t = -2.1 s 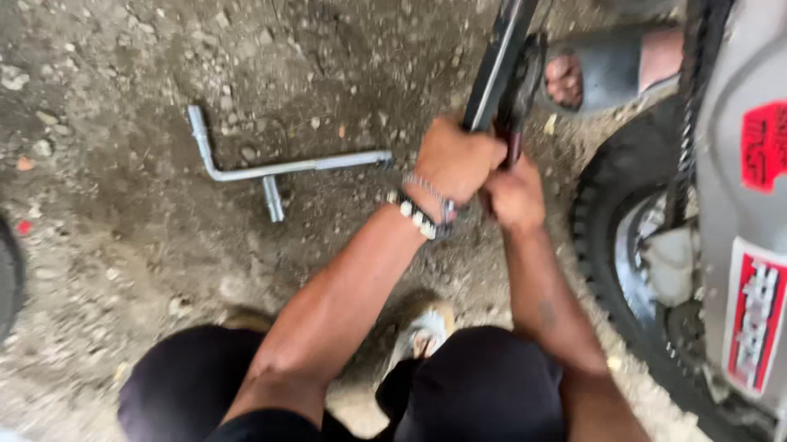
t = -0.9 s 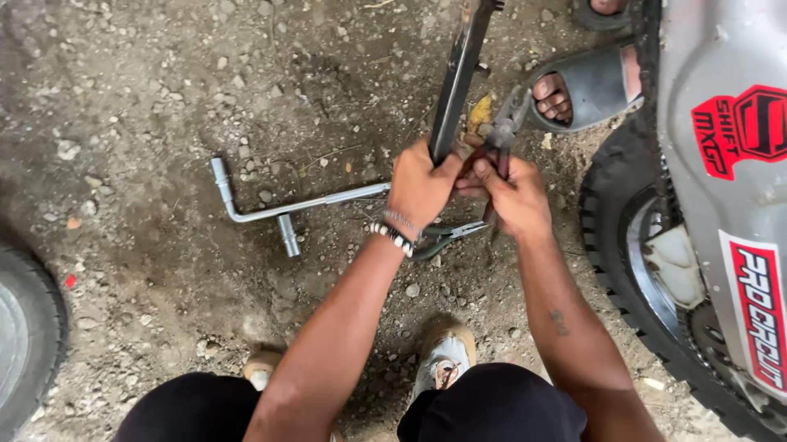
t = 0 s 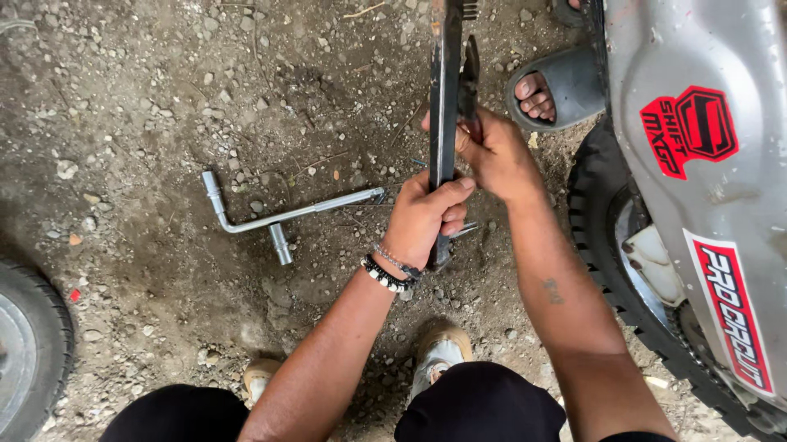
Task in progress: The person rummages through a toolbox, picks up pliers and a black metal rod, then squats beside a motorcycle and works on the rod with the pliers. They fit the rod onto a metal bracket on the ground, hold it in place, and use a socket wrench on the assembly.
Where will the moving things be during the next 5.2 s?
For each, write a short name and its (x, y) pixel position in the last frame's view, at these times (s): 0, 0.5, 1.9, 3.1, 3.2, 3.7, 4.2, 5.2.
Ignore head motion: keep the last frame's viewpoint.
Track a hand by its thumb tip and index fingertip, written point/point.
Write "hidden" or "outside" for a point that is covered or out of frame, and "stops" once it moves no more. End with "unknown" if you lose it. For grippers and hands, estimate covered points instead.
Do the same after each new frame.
worn black metal kickstand rod: (444, 117) (441, 108) (439, 90) (184, 179) (180, 208) (192, 236) (194, 246) (194, 246)
red-handled pliers: (470, 96) (470, 99) (477, 102) (452, 94) (451, 87) (442, 54) (441, 46) (440, 41)
left hand: (466, 186)/(466, 189) (461, 189)/(454, 189) (455, 202)/(444, 222) (213, 237)/(204, 240) (222, 253)/(210, 262) (238, 277)/(208, 281) (263, 228)/(241, 216) (247, 231)/(242, 230)
right hand: (443, 134)/(435, 121) (436, 149)/(449, 142) (458, 159)/(463, 140) (455, 99)/(431, 79) (452, 89)/(433, 73) (444, 56)/(452, 47) (442, 49)/(451, 35) (463, 52)/(477, 23)

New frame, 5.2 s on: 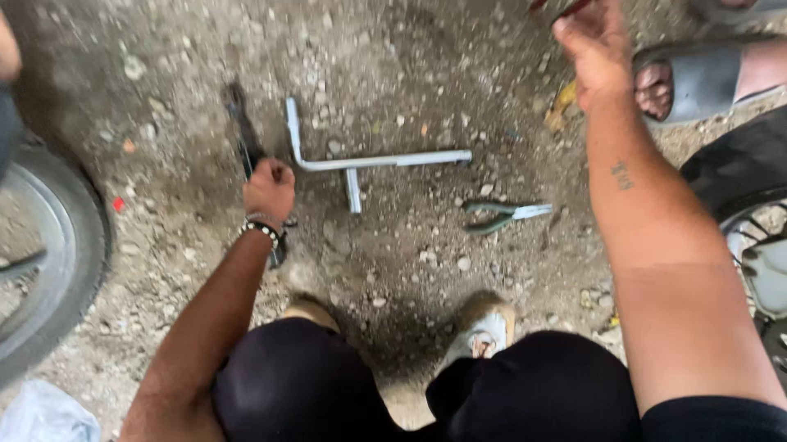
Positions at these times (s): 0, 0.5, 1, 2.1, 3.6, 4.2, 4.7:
red-handled pliers: (563, 6) outside stops
left hand: (290, 172)/(284, 170) outside outside (216, 439)/(209, 436) outside outside (393, 335)/(385, 347)
right hand: (565, 24)/outside (516, 341)/(509, 371) (594, 253)/(589, 259) (420, 333)/(429, 331) (318, 363)/(338, 287) (320, 192)/(351, 82) (369, 144)/(381, 77)

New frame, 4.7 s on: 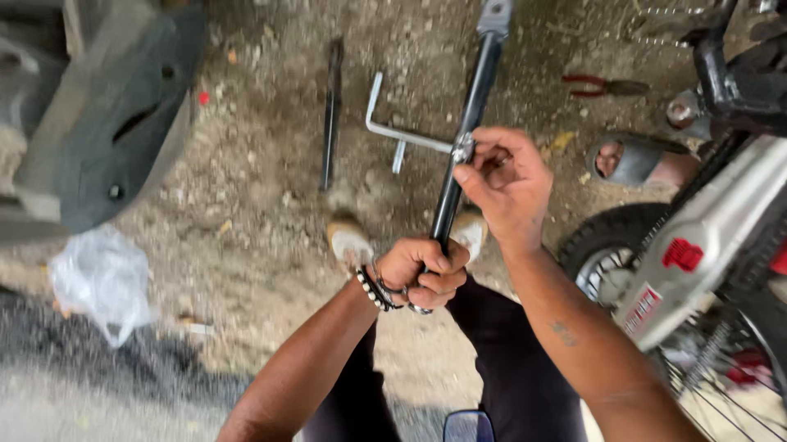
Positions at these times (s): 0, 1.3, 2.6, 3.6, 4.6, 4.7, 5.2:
glossy black kickstand rod with forked end: (464, 150) (541, 109) (597, 164) (580, 154) (585, 144) (586, 141) (570, 143)
left hand: (441, 261)/(429, 265) (476, 119)/(469, 100) (514, 154)/(539, 145) (531, 134)/(552, 117) (550, 121)/(562, 119) (551, 120)/(562, 118) (556, 112)/(567, 120)
right hand: (461, 166)/(481, 135) (506, 86)/(510, 69) (577, 139)/(576, 116) (598, 126)/(604, 100) (609, 119)/(611, 95) (609, 117)/(607, 94) unknown

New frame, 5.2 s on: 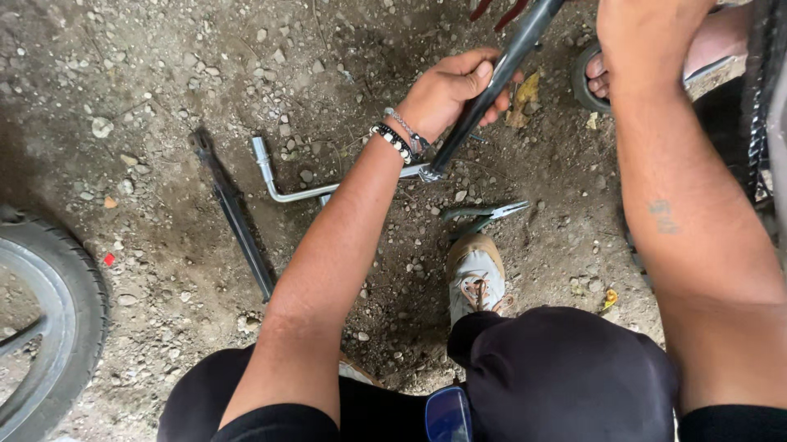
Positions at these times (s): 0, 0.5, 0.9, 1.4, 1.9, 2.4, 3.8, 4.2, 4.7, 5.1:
glossy black kickstand rod with forked end: (502, 76) (514, 61) (521, 56) (528, 20) (531, 28) (519, 43) hidden hidden hidden hidden
L-shaped chrome socket wrench: (322, 190) (322, 190) (322, 190) (322, 190) (322, 190) (322, 190) (347, 187) (348, 191) (280, 114) (301, 149)
left hand: (490, 67)/(513, 69) (493, 70)/(526, 71) (494, 75)/(524, 78) (481, 80)/(484, 46) (488, 80)/(498, 54) (491, 64)/(512, 53) (291, 172)/(277, 171) (296, 162)/(276, 160) (274, 137)/(261, 125) (273, 104)/(284, 123)

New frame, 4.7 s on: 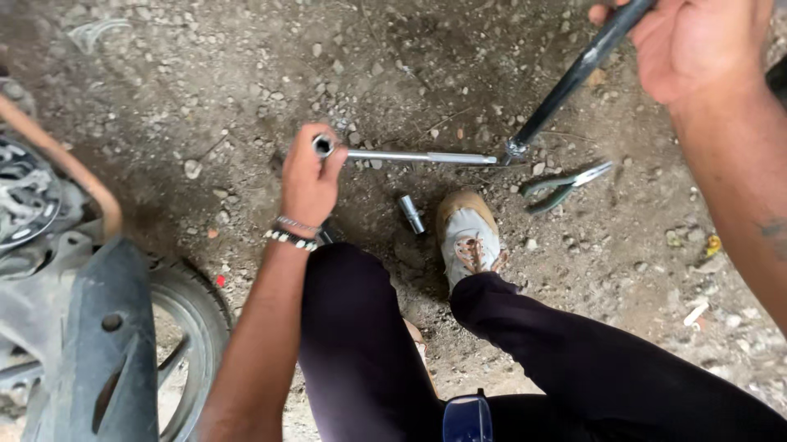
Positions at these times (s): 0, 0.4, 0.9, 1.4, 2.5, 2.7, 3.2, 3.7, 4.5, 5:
glossy black kickstand rod with forked end: hidden hidden (598, 27) (586, 28) (578, 23) (577, 24) (607, 8) (613, 2) (582, 19) (594, 30)
L-shaped chrome socket wrench: (396, 156) (400, 167) (461, 159) stops
left hand: (344, 147)/(330, 138) (331, 112)/(341, 125) (409, 100)/(422, 59) (400, 95)/(412, 74) outside outside outside outside outside (318, 131)/(321, 125)

